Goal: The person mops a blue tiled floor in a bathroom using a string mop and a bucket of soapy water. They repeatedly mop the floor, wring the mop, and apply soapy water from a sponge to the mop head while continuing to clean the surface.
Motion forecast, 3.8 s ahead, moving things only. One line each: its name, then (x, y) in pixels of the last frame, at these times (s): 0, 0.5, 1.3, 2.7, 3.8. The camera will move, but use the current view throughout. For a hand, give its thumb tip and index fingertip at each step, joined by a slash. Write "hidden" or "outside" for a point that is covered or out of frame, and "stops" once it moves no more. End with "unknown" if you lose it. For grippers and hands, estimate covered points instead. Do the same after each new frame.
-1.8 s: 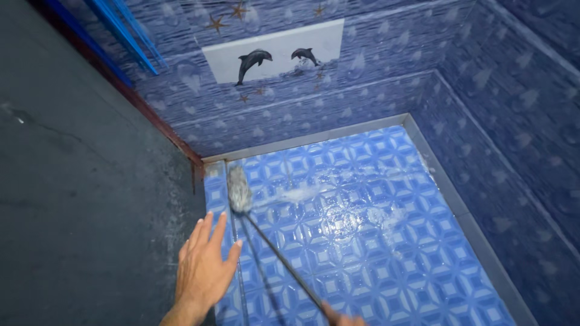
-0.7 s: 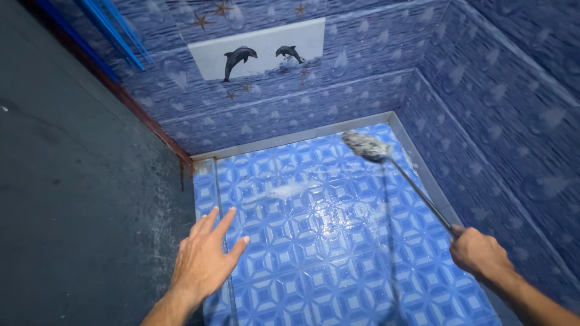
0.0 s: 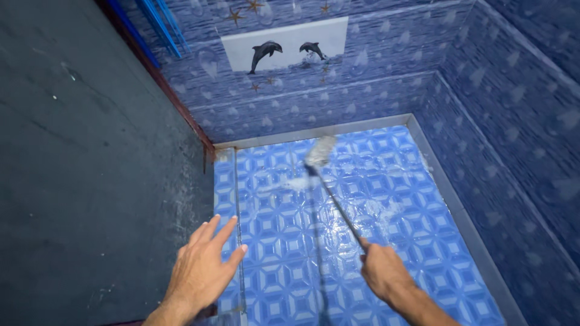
grey-headed mop with thin metal handle: (328, 192) (282, 227) (451, 203) (332, 253) (359, 239)
left hand: (243, 250)/(232, 218) (247, 273)/(238, 239) (275, 264)/(267, 233) (251, 259)/(245, 232) (270, 254)/(264, 226)
right hand: (366, 259)/(364, 251) (353, 284)/(355, 282) (490, 267)/(494, 253) outside/(412, 316) outside/(386, 311)

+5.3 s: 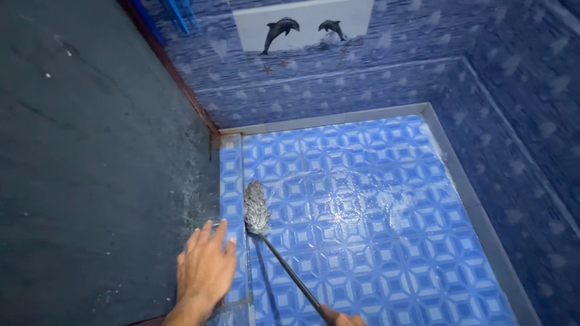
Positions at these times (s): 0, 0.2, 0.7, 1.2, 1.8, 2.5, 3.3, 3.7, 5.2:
grey-headed mop with thin metal handle: (276, 254) (275, 252) (293, 244) (348, 212) (394, 220) (286, 247) (444, 217) (452, 194) (325, 148)
left hand: (232, 242)/(221, 221) (230, 245)/(220, 224) (238, 248)/(230, 228) (242, 247)/(234, 224) (258, 248)/(251, 224) (253, 249)/(247, 224) (292, 233)/(286, 207) (294, 206)/(286, 181) (271, 189)/(261, 168)
right hand: (328, 317)/(323, 297) (331, 318)/(326, 297) (351, 316)/(346, 295) (399, 308)/(397, 282) (431, 302)/(431, 278) (357, 315)/(344, 295) (482, 293)/(485, 279) (493, 288)/(503, 272) (382, 176)/(372, 171)

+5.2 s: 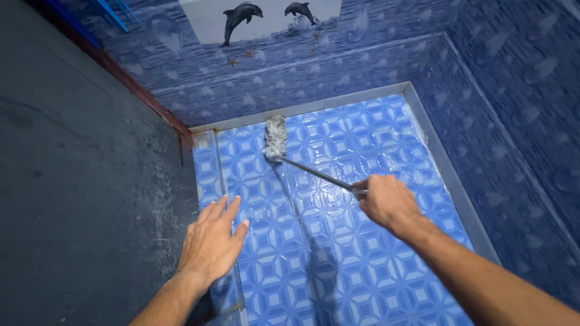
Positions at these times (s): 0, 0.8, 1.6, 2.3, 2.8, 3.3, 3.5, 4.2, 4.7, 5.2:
grey-headed mop with thin metal handle: (304, 168) (446, 181) (336, 257) (345, 288) (466, 269) (402, 282) (357, 292) outside (420, 293) (485, 321)
left hand: (245, 224)/(234, 198) (256, 246)/(244, 216) (242, 323)/(225, 284) outside/(231, 297) outside/(269, 293) outside/(259, 297) outside/(241, 306) outside outside outside
right hand: (365, 197)/(355, 189) (500, 239)/(508, 227) outside/(381, 302) outside outside outside outside outside outside outside

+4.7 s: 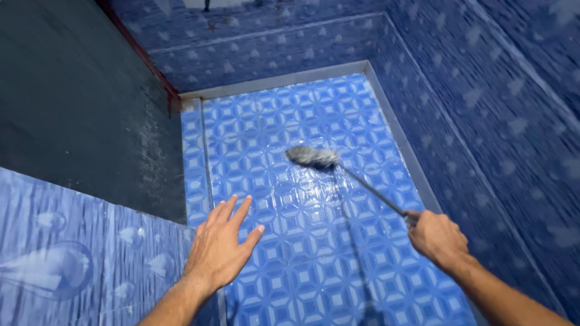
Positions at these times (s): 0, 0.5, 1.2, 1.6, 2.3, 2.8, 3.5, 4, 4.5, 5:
grey-headed mop with thin metal handle: (355, 177) (402, 190) (285, 269) (314, 268) (462, 244) (339, 284) (323, 324) (455, 276) (399, 310) outside
left hand: (260, 230)/(246, 196) (271, 267)/(253, 231) (239, 313)/(229, 272) (248, 323)/(240, 278) outside/(262, 275) outside/(232, 311) outside outside outside outside
right hand: (414, 225)/(410, 215) (443, 241)/(446, 228) outside/(340, 311) outside/(392, 305) outside/(500, 309) outside outside outside outside outside

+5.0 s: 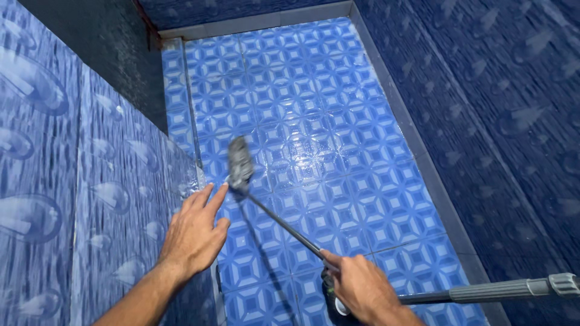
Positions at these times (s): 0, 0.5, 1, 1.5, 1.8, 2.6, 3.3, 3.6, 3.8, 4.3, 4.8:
grey-headed mop with thin metal handle: (265, 210) (306, 175) (386, 155) (417, 98) outside hidden outside outside outside outside outside
left hand: (224, 219)/(221, 183) (226, 225)/(223, 190) (239, 214)/(235, 176) (268, 140)/(265, 108) (247, 54)/(243, 35) outside outside outside outside outside outside
right hand: (332, 272)/(324, 252) (399, 207)/(385, 199) (438, 209)/(442, 194) (515, 90)/(500, 92) outside unknown

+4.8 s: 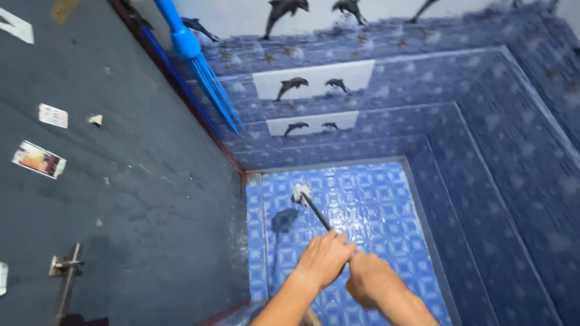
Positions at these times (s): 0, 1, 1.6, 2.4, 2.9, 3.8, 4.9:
grey-headed mop with thin metal handle: (317, 214) outside (412, 322) outside outside outside outside
left hand: (341, 256)/(347, 251) outside/(323, 306) outside outside outside outside outside
right hand: (354, 279)/(358, 268) outside outside outside outside outside outside

